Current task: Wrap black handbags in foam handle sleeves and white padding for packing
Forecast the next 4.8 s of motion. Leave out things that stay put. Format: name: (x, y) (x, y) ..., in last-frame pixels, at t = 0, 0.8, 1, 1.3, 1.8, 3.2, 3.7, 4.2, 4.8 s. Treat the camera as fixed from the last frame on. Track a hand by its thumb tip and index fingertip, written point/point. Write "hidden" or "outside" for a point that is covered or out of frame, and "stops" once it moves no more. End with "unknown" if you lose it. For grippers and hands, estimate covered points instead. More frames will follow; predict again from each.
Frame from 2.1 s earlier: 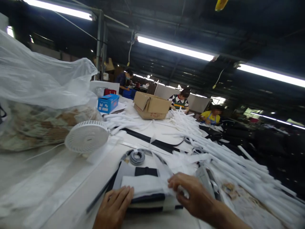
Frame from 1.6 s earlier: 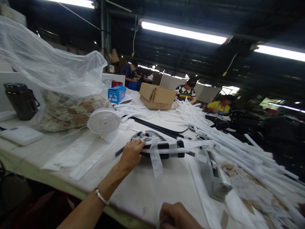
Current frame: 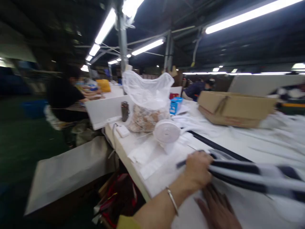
black handbag with white padding: (248, 175) (236, 166) (234, 164) (232, 166) (231, 204) (234, 205) (232, 199) (234, 204) (226, 205)
translucent white wrapping strip: hidden (226, 186) (231, 197) (241, 217) outside (207, 187) (210, 183) (212, 185) (204, 176)
left hand: (210, 172)/(212, 166) (208, 166)/(212, 157) (209, 166)/(214, 157) (205, 168)/(210, 159) (210, 201)/(225, 201) (209, 203)/(223, 201) (209, 200)/(224, 197) (208, 206)/(221, 204) (207, 207)/(220, 203)
right hand: (189, 189)/(189, 179) (207, 205)/(208, 186) (199, 179)/(205, 170) (211, 187)/(208, 177) outside outside outside outside (226, 187)/(210, 170)

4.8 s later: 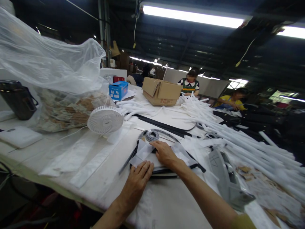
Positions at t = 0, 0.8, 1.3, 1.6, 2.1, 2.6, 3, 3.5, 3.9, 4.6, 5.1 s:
black handbag with white padding: (160, 162) (158, 162) (162, 162) (166, 163) (167, 164) (167, 165) (166, 163) (166, 162) (165, 165) (164, 161) (163, 161)
translucent white wrapping strip: (144, 151) (146, 154) (150, 164) (150, 168) (152, 172) (151, 171) (152, 173) (152, 197) (153, 187) (151, 161) (148, 158)
left hand: (145, 175)/(154, 166) (146, 176)/(155, 167) (145, 176)/(153, 168) (139, 173)/(147, 162) (140, 178)/(154, 171) (147, 166)/(151, 169) (150, 175)/(150, 173) (149, 173)/(151, 170) (147, 177)/(153, 174) (146, 166)/(147, 170) (157, 175)/(159, 168)
right hand: (157, 152)/(149, 144) (144, 135)/(140, 133) (153, 167)/(143, 162) (155, 176)/(144, 167) outside/(152, 221) (155, 224)/(149, 226) (156, 226)/(148, 228) outside (158, 198)/(154, 205) (151, 157)/(152, 157) (152, 154)/(152, 151)

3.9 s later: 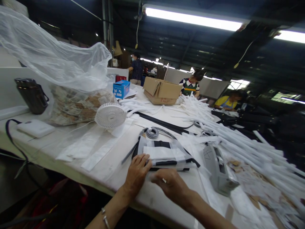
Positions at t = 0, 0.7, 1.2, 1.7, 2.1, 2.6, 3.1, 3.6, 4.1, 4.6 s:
translucent white wrapping strip: (152, 172) (150, 148) (149, 146) (154, 147) (156, 146) (155, 148) (152, 148) (150, 147) (148, 148) (147, 146)
piece of clear tape: hidden hidden hidden hidden hidden (233, 171) (237, 193) (167, 150) (148, 148) (149, 147)
left hand: (146, 165)/(152, 162) (145, 155)/(147, 159) (155, 163)/(157, 158) stops
right hand: (155, 179)/(152, 184) (150, 149)/(151, 149) (151, 147)/(151, 144) (209, 140)/(207, 144) (233, 170)/(234, 179) (232, 166)/(233, 170) (237, 198)/(241, 204) (169, 153)/(171, 157) (149, 152)/(151, 145) (144, 127)/(145, 123)

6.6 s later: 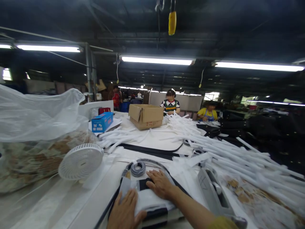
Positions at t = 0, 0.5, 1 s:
translucent white wrapping strip: (134, 190) (133, 203) (133, 203)
left hand: (143, 210)/(139, 194) (131, 199)/(128, 183) (112, 215)/(111, 203)
right hand: (147, 182)/(146, 172) (160, 161)/(158, 161) (171, 213)/outside

